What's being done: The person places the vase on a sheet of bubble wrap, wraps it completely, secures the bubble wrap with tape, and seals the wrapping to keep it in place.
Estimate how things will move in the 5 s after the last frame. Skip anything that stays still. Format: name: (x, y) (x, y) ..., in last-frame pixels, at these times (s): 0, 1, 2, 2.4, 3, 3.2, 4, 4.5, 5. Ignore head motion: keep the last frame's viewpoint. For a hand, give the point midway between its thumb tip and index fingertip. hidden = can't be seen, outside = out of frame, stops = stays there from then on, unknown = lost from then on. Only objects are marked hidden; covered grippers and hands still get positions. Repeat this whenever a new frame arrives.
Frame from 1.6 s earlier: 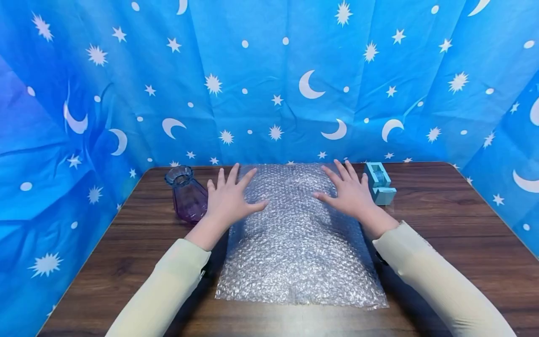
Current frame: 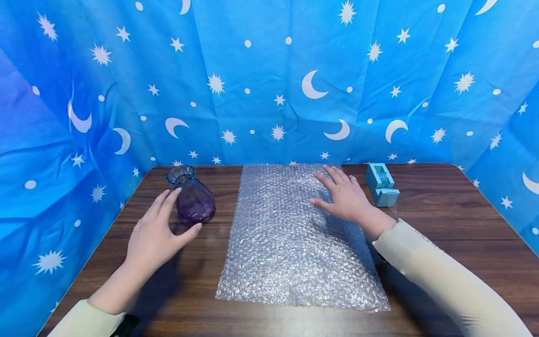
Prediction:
purple and blue glass vase: (193, 197) (193, 197) (193, 197) (192, 196) (193, 197) (192, 197) (192, 196) (186, 184) (203, 188)
left hand: (181, 206) (164, 191) (173, 186) (178, 186) (185, 192) (185, 194) (183, 195) (180, 185) (193, 188)

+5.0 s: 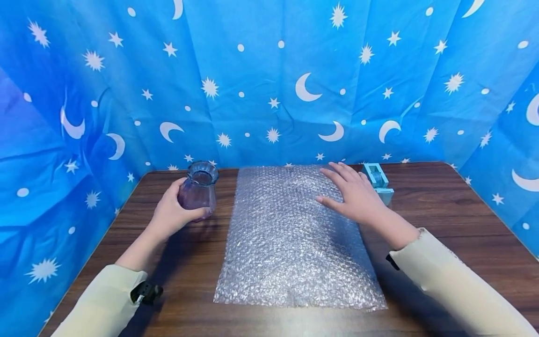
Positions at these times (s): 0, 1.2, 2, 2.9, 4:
purple and blue glass vase: (199, 192) (257, 193) (273, 198) (284, 203) (288, 219)
left hand: (189, 192) (237, 193) (257, 196) (270, 200) (272, 219)

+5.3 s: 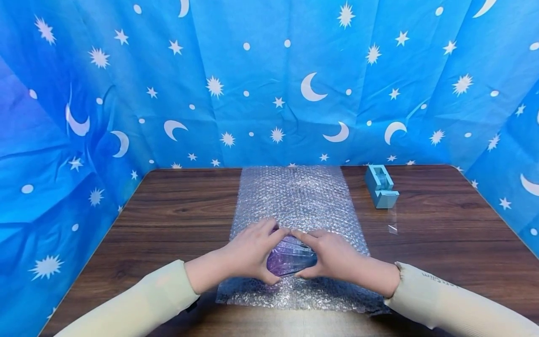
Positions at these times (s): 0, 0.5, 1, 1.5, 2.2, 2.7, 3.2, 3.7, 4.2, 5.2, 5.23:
purple and blue glass vase: (291, 256) (290, 259) (290, 257) (291, 257) (289, 255) (288, 254) (288, 254) (287, 247) (287, 245) (289, 234) (288, 234)
clear bubble wrap sheet: (297, 237) (297, 237) (297, 237) (297, 237) (297, 237) (298, 237) (297, 235) (298, 230) (298, 229) (296, 219) (296, 219)
left hand: (274, 254) (274, 256) (275, 255) (277, 253) (273, 279) (268, 277) (274, 256) (270, 246) (273, 242) (271, 224) (271, 224)
right hand: (282, 251) (281, 253) (281, 252) (281, 252) (278, 253) (278, 253) (279, 252) (278, 247) (281, 244) (284, 295) (284, 295)

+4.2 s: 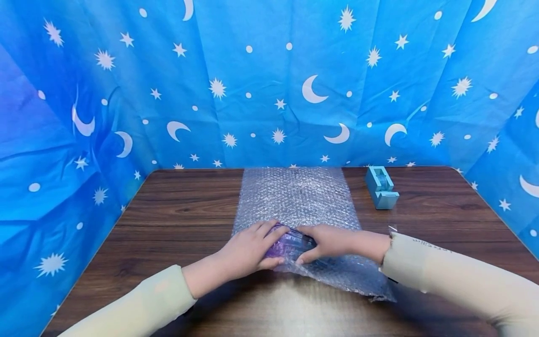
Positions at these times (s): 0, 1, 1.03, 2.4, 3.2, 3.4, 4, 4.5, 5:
purple and blue glass vase: (288, 244) (290, 234) (290, 234) (287, 233) (287, 232) (286, 231) (287, 229) (288, 229) (289, 235)
clear bubble wrap sheet: (299, 228) (297, 219) (297, 219) (296, 217) (295, 214) (295, 213) (296, 213) (297, 213) (298, 218)
left hand: (274, 241) (272, 224) (272, 224) (275, 217) (272, 244) (272, 236) (273, 230) (272, 228) (273, 234)
right hand: (283, 244) (285, 293) (285, 293) (282, 232) (280, 228) (280, 227) (281, 226) (282, 226) (284, 231)

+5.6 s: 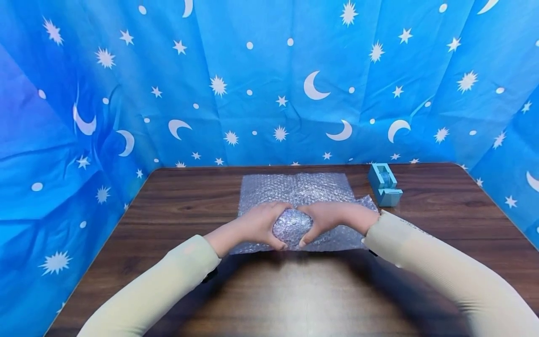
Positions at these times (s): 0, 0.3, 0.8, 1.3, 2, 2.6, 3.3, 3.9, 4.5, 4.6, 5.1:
purple and blue glass vase: (291, 227) (291, 225) (291, 221) (290, 219) (290, 218) (290, 215) (289, 215) (290, 212) hidden hidden hidden
left hand: (278, 225) (278, 224) (278, 217) (277, 214) (276, 213) (279, 198) (276, 215) stops
right hand: (284, 229) (285, 221) (285, 215) (283, 223) (283, 218) (283, 213) (281, 210) (280, 206) (278, 213) (278, 216) (279, 210)

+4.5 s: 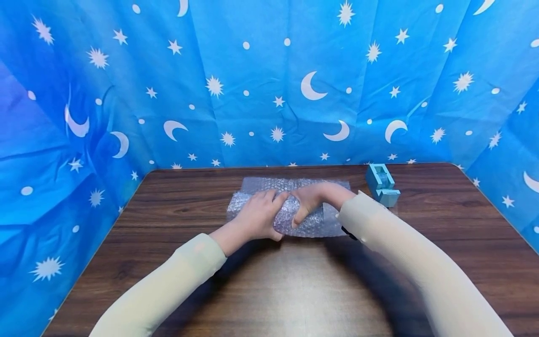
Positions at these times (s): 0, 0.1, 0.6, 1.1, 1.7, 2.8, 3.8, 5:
left hand: (274, 214) (274, 217) (276, 216) (275, 214) (276, 208) (273, 204) (275, 205) (274, 197)
right hand: (276, 214) (276, 217) (276, 211) (276, 212) (282, 201) (273, 212) (277, 210) (278, 207)

